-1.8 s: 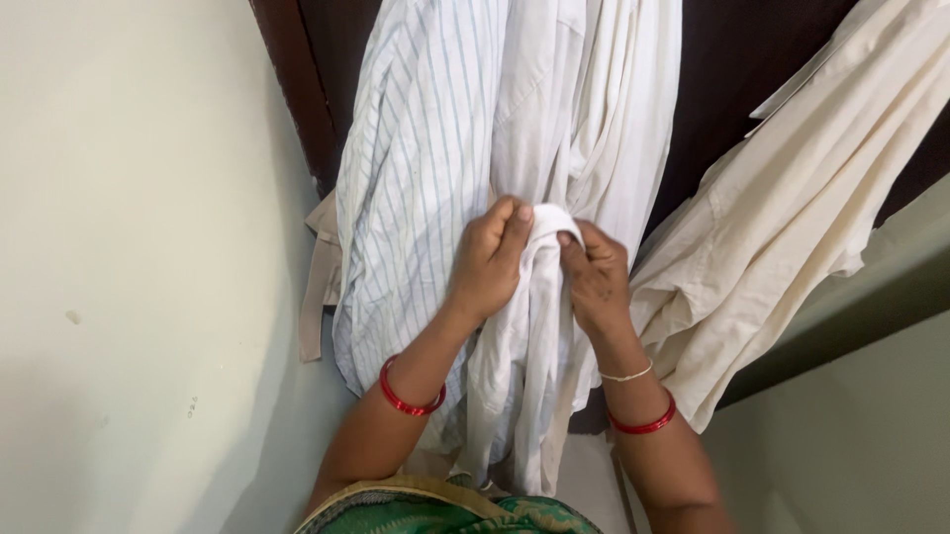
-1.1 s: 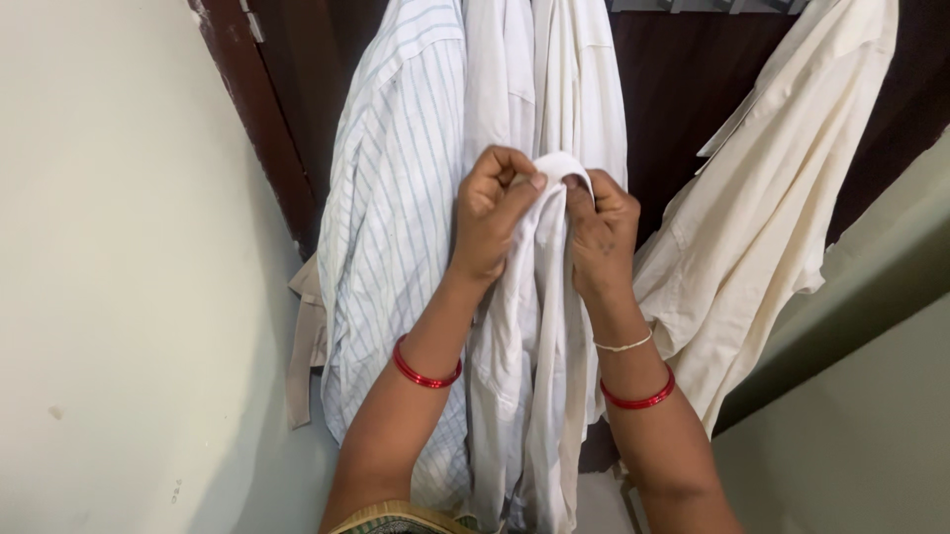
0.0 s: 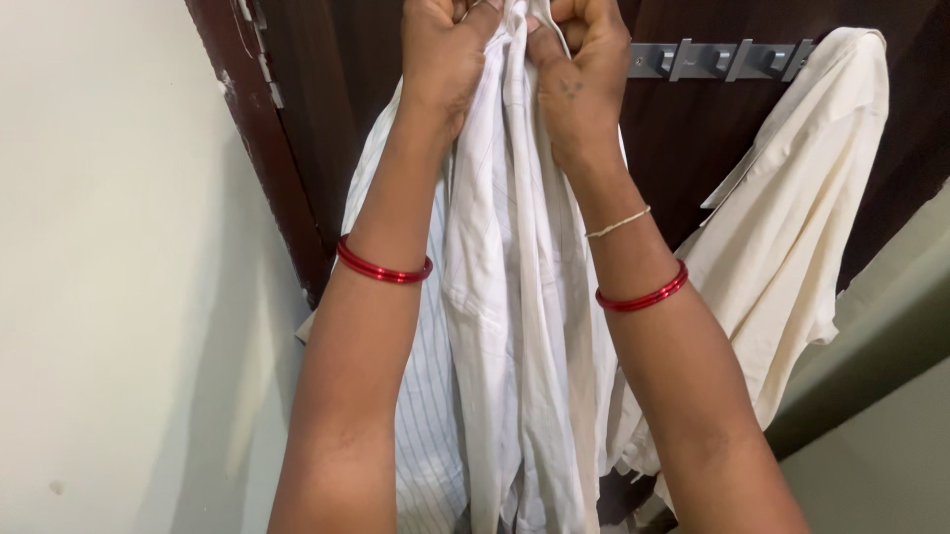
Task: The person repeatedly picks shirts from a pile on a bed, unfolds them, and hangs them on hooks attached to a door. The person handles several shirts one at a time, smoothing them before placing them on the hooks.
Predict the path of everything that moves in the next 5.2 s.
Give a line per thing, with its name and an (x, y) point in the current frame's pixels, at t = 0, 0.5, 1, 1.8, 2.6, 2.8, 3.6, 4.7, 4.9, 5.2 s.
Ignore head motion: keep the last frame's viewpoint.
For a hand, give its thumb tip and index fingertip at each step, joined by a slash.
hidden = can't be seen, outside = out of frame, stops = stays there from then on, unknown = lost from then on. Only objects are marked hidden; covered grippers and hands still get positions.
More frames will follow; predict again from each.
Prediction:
white collared shirt with faint stripes: (520, 289) (525, 288) (519, 287) (511, 296) (520, 305) (519, 310) (537, 303) (514, 297) (511, 292) (511, 287)
left hand: outside/(500, 14) (484, 16)/(488, 9) (477, 22)/(490, 8) (476, 82)/(477, 87) (495, 165)/(489, 142) (477, 175)/(481, 136) (558, 261)/(480, 191) (511, 325)/(478, 277) stops
right hand: (532, 24)/(545, 22) (540, 18)/(536, 9) (533, 20)/(525, 5) (553, 72)/(547, 70) (569, 114)/(555, 107) (566, 129)/(571, 133) (538, 228)/(544, 204) (502, 336)/(530, 260) (500, 335)/(529, 263) (504, 330)/(524, 268)

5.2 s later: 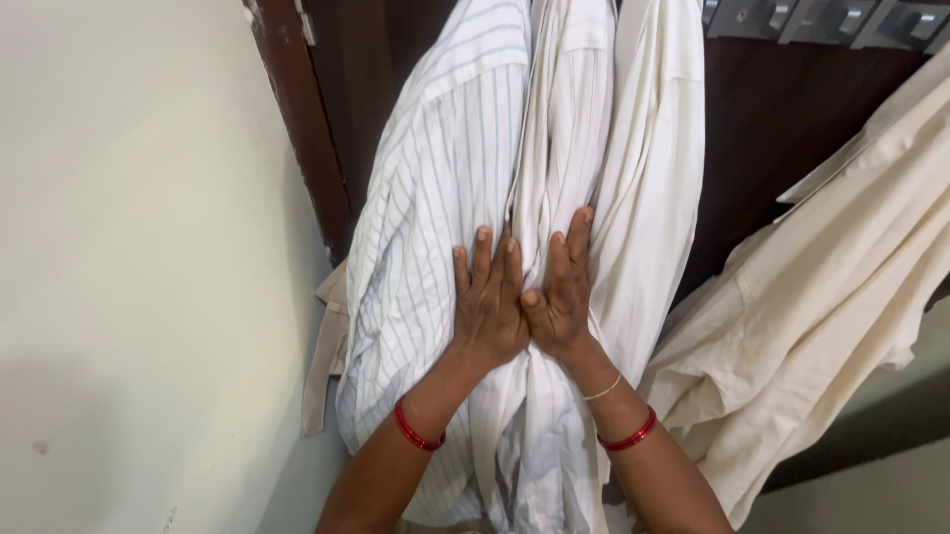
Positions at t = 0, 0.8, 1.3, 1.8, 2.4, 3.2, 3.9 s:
white collared shirt with faint stripes: (546, 252) (543, 253) (543, 245) (540, 252) (533, 225) (568, 224) (643, 226)
left hand: (533, 288)/(509, 239) (534, 308)/(518, 257) (540, 314)/(517, 262) (539, 327)/(517, 279) (536, 326)/(515, 283) (547, 330)/(536, 287) (574, 419)/(586, 366)
right hand: (528, 289)/(558, 230) (522, 313)/(548, 258) (514, 322)/(547, 270) (514, 335)/(549, 285) (513, 338)/(548, 287) (525, 360)/(564, 305) (585, 392)/(592, 362)

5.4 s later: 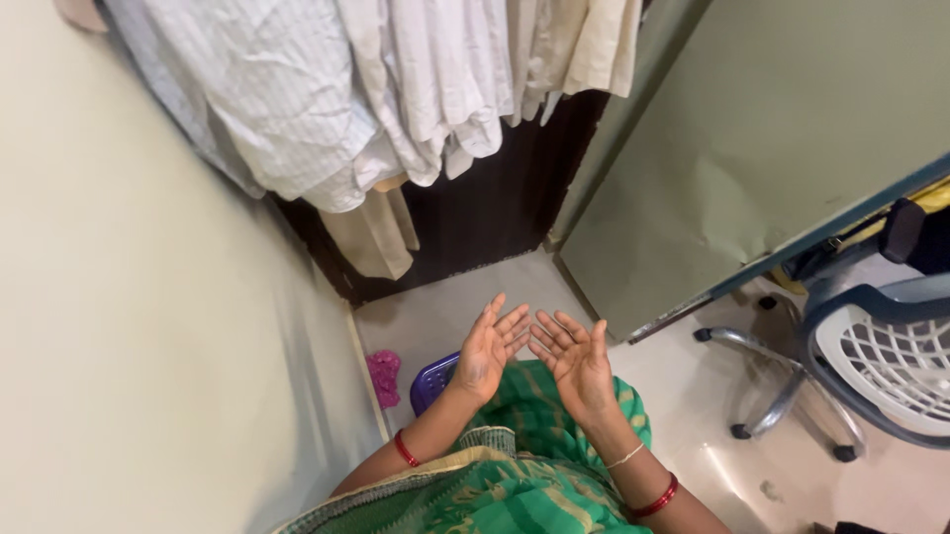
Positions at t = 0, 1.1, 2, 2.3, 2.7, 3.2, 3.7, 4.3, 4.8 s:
left hand: (485, 309)/(503, 295) (691, 423)/(717, 443) outside outside outside outside outside outside outside
right hand: (606, 321)/(554, 314) outside/(774, 508) outside outside outside outside outside outside outside

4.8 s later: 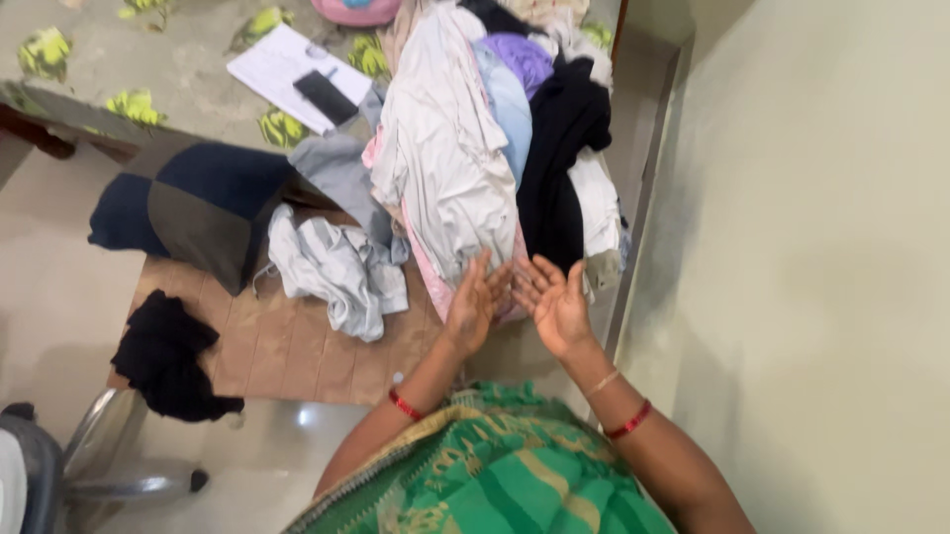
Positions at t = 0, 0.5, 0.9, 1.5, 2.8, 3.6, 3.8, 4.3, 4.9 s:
plain off-white shirt: (445, 156) (445, 156) (445, 156) (436, 169) (453, 177) (476, 209) (485, 236) (498, 265) (480, 240)
left hand: (470, 262)/(488, 249) (443, 212)/(458, 204) (448, 165)/(452, 165) (462, 139)/(454, 149) (489, 179)/(491, 172) (462, 204)/(436, 183) (463, 224)/(436, 193) (436, 256)/(431, 259) (452, 222)/(445, 229)
right hand: (581, 265)/(530, 259) (546, 195)/(498, 205) (510, 152)/(485, 167) (491, 140)/(490, 142) (489, 143)/(487, 141) (507, 203)/(491, 198) (514, 220)/(497, 216) (527, 232)/(512, 226) (473, 205)/(466, 206)

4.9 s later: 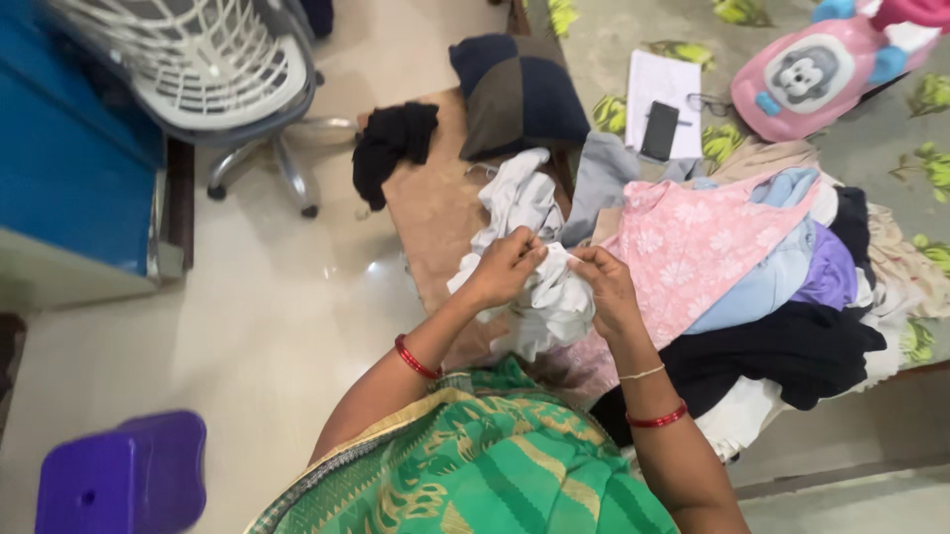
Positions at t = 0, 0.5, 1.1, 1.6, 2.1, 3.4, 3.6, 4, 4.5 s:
plain off-white shirt: (546, 300) (607, 324) (576, 349) (482, 368) (405, 401) (273, 429) (240, 432) (181, 440) (65, 488)
left hand: (544, 250)/(535, 249) (595, 277)/(583, 275) (533, 328)/(541, 342) (457, 348)/(470, 340) (371, 362)/(368, 355) (236, 396)/(220, 406) (164, 407)/(191, 407) (128, 438)/(128, 440) (2, 456)/outside
right hand: (571, 260)/(567, 255) (597, 288)/(591, 283) (560, 304)/(552, 302) (477, 307)/(472, 305) (417, 343)/(402, 329) (293, 348)/(296, 349) (264, 323)/(269, 320) (196, 319)/(202, 317) (129, 474)/(116, 476)

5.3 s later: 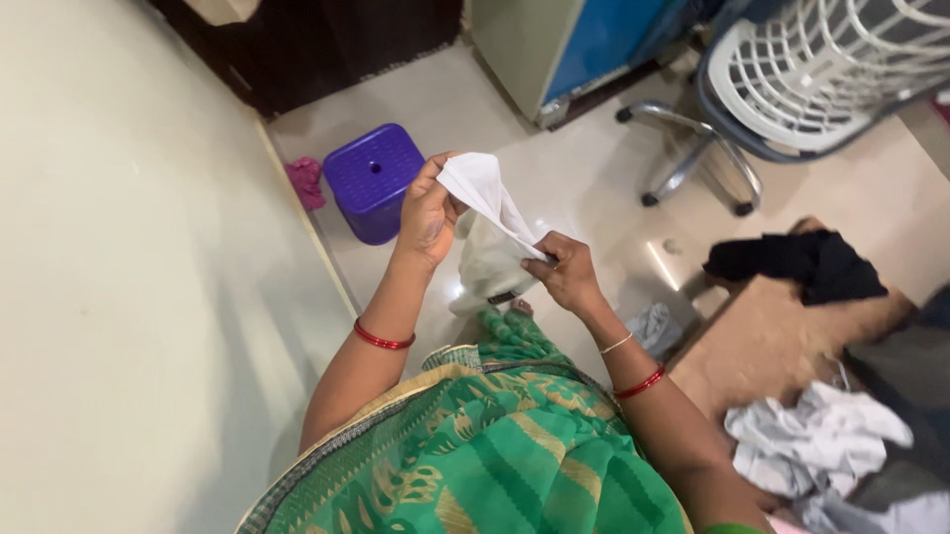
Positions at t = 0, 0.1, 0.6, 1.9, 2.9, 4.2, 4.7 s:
plain off-white shirt: (493, 245) (486, 234) (484, 201) (506, 146) (382, 101) (222, 85) (216, 70)
left hand: (455, 168)/(462, 157) (441, 158)/(447, 147) (429, 137)/(432, 143) (466, 91)/(468, 111) (371, 79)/(378, 63) (182, 8)/(198, 5) (147, 3)/(169, 1)
right hand: (525, 261)/(531, 253) (523, 243)/(528, 238) (535, 182)/(537, 182) (502, 105)/(498, 107) (371, 39)/(371, 36) outside outside

